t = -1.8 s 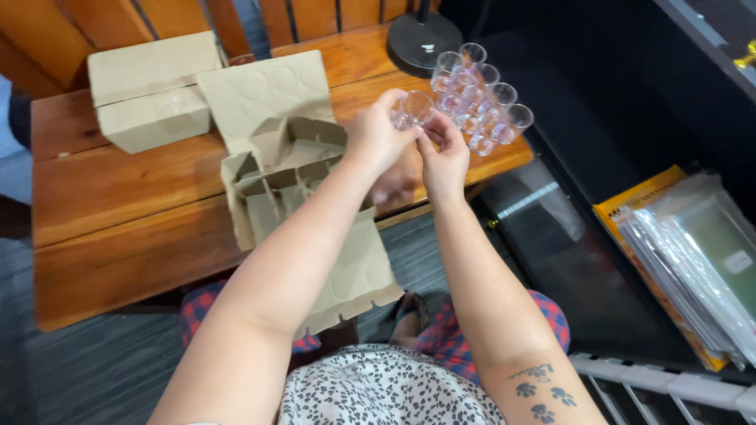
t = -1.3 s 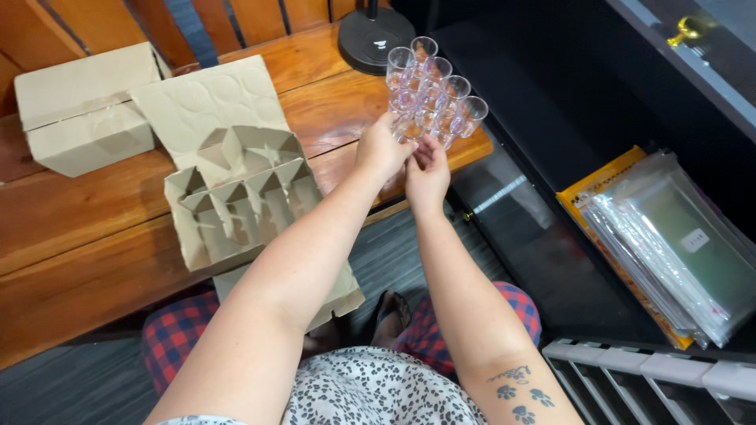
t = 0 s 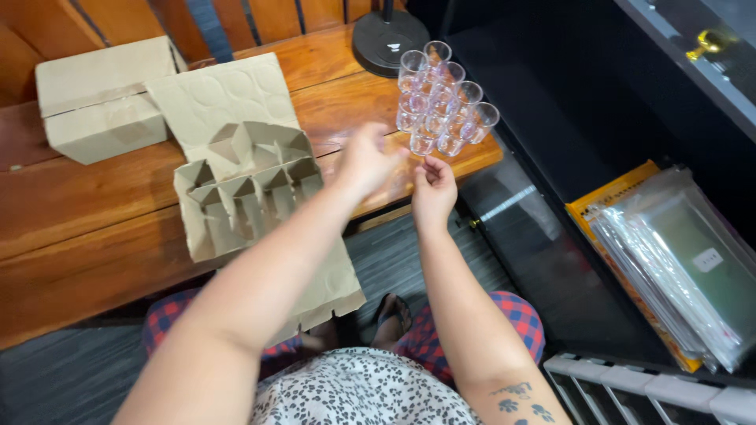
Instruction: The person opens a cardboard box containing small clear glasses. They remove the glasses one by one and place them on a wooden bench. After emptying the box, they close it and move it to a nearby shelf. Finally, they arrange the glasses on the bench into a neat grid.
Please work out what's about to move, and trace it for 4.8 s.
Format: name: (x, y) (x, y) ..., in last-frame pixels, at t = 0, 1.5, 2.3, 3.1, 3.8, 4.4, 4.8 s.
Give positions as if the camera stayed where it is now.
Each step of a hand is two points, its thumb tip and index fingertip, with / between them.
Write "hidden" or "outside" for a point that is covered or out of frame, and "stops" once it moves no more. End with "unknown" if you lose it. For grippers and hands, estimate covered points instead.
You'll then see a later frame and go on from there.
cardboard box with dividers: (250, 201) (246, 214) (235, 205) (249, 191) (257, 194) (264, 191) (266, 194)
left hand: (406, 150)/(385, 129) (232, 173)/(223, 151) (209, 270)/(198, 233) (215, 214)/(185, 187) (170, 146)/(153, 147) (175, 150)/(194, 160) (214, 188)/(189, 164)
right hand: (419, 169)/(427, 156) (338, 305)/(335, 297) (308, 226)/(314, 202) (311, 194)/(323, 173) (281, 226)/(275, 198) (291, 217)/(299, 211) (317, 191)/(326, 155)

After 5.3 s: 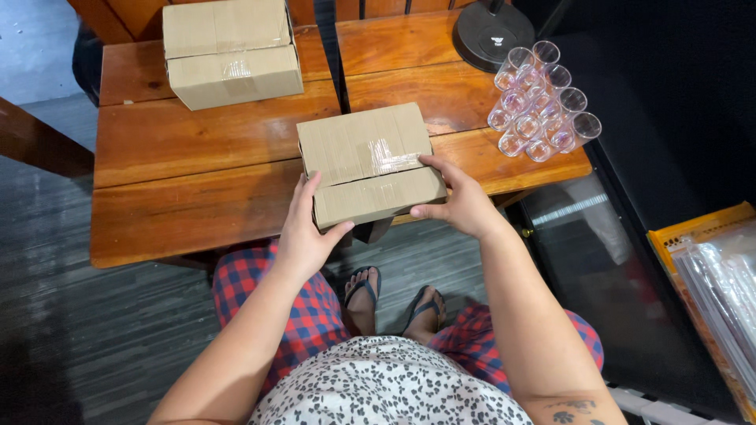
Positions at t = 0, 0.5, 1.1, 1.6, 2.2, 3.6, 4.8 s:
cardboard box with dividers: (370, 166) (371, 161) (384, 159) (415, 164) (665, 231) outside outside
left hand: (352, 222)/(317, 169) (303, 140)/(275, 125) (338, 199)/(313, 169) (363, 220)/(350, 199) (573, 260)/(576, 232) outside (564, 273)/(563, 248)
right hand: (411, 215)/(420, 155) (423, 207)/(432, 208) (388, 250)/(406, 228) (431, 246)/(446, 234) (618, 337)/(643, 337) outside (707, 356)/(717, 356)

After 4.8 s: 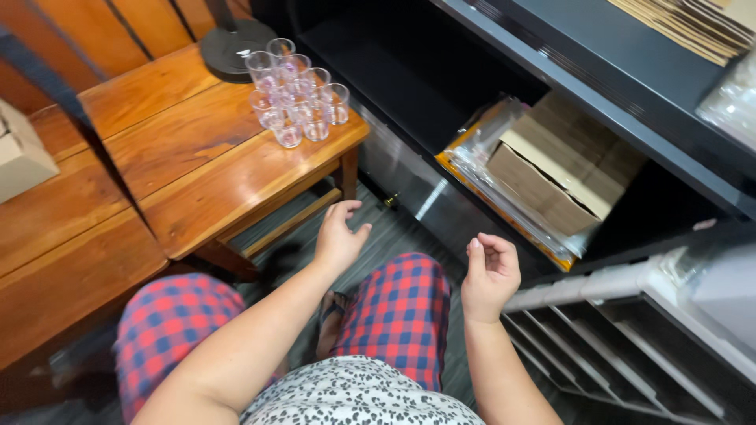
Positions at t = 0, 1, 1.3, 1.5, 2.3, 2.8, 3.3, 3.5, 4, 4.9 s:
small clear glass: (287, 128) (287, 128) (287, 128) (287, 128) (287, 128) (287, 128) (287, 126) (287, 129) (277, 112) (307, 2)
left hand: (367, 227)/(358, 206) (345, 264)/(344, 248) (325, 253)/(325, 242) (314, 253)/(315, 242) (288, 218)/(287, 208) (277, 148)/(268, 130) (285, 145)/(272, 124) (286, 147)/(274, 126) (276, 134)/(258, 113) (306, 16)/(298, 4)
right hand: (475, 240)/(480, 236) (427, 274)/(430, 267) (452, 275)/(459, 268) (456, 273)/(465, 265) (385, 213)/(391, 202) (313, 151)/(323, 140) (285, 146)/(297, 132) (287, 147)/(299, 127) (283, 134)/(291, 114) (314, 19)/(317, 2)

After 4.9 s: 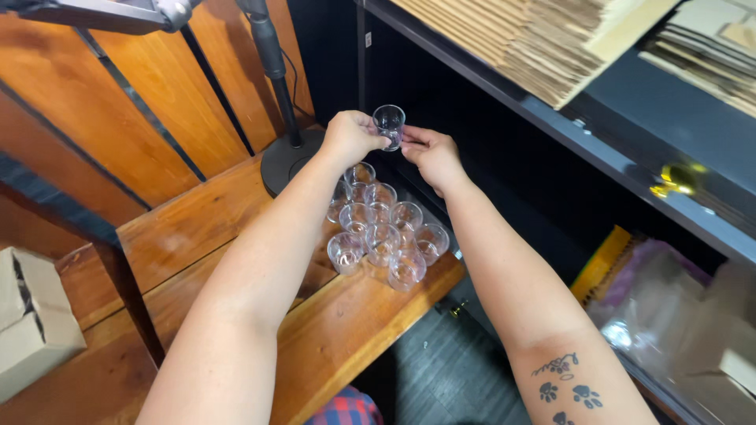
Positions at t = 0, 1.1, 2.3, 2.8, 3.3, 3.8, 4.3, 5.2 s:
small clear glass: (406, 270) (406, 270) (406, 270) (406, 270) (404, 271) (404, 277) (404, 286) (430, 181)
left hand: (390, 145)/(379, 130) (383, 143)/(379, 141) (354, 236)/(351, 220) (393, 305)/(376, 276) (402, 309)/(382, 270) (406, 314)/(387, 274) (413, 320)/(390, 282) (438, 217)/(417, 181)
right hand: (399, 149)/(402, 128) (396, 169)/(396, 138) (462, 235)/(464, 216) (417, 298)/(429, 277) (404, 307)/(424, 275) (406, 309)/(424, 283) (408, 311)/(423, 290) (429, 207)/(450, 186)

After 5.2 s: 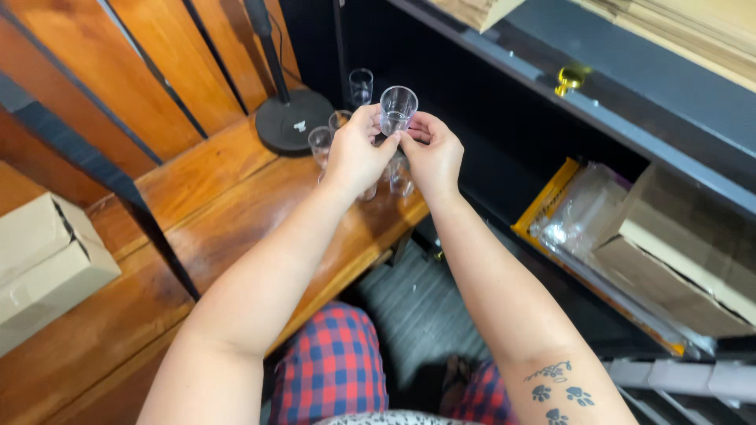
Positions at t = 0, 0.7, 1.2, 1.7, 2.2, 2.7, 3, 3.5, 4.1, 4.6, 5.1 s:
small clear glass: (397, 111) (388, 85) (386, 95) stops
small clear glass: (403, 179) (403, 179) (403, 179) (403, 179) (403, 179) (403, 179) (403, 179) (408, 176) (402, 195) (405, 200) (418, 178)
left hand: (403, 135)/(385, 109) (391, 94)/(385, 88) (385, 94)/(387, 92) (377, 93)/(382, 95) (380, 90)/(377, 90) (371, 84)/(359, 79) (364, 158)/(355, 140) (411, 208)/(392, 190) (410, 217)/(387, 192) (416, 219)/(391, 198) (426, 204)/(403, 180)
right hand: (397, 131)/(413, 114) (402, 101)/(401, 85) (394, 116)/(392, 95) (389, 119)/(392, 96) (386, 120)/(392, 98) (421, 126)/(426, 116) (426, 170)/(428, 153) (397, 198)/(409, 164) (407, 214)/(414, 188) (409, 219)/(420, 199) (420, 197)/(434, 176)

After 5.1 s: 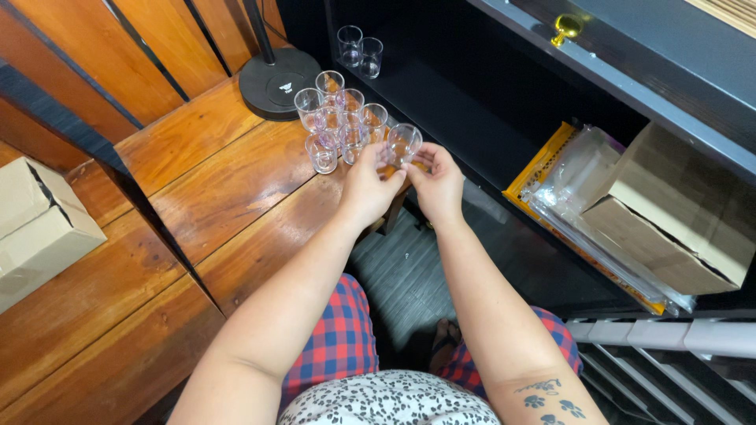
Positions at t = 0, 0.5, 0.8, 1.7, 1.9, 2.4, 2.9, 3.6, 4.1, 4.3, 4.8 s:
small clear glass: (402, 145) (406, 73) (395, 59) (389, 61) stops
small clear glass: (321, 152) (321, 152) (321, 152) (321, 152) (321, 152) (321, 152) (321, 152) (321, 152) (331, 153) (332, 159) (336, 169)
left hand: (407, 171)/(385, 146) (403, 95)/(393, 72) (386, 76)/(380, 53) (382, 68)/(376, 62) (379, 66)/(377, 63) (374, 68)/(372, 65) (347, 85)/(358, 61) (319, 175)/(296, 141) (325, 180)/(308, 144) (327, 180)/(317, 154) (344, 185)/(322, 164)
right hand: (403, 164)/(417, 143) (405, 94)/(420, 73) (393, 79)/(406, 63) (383, 79)/(395, 70) (384, 79)/(396, 69) (387, 81)/(402, 71) (406, 103)/(415, 93) (338, 188)/(349, 162) (332, 187)/(346, 155) (335, 188)/(347, 158) (346, 186)/(352, 167)

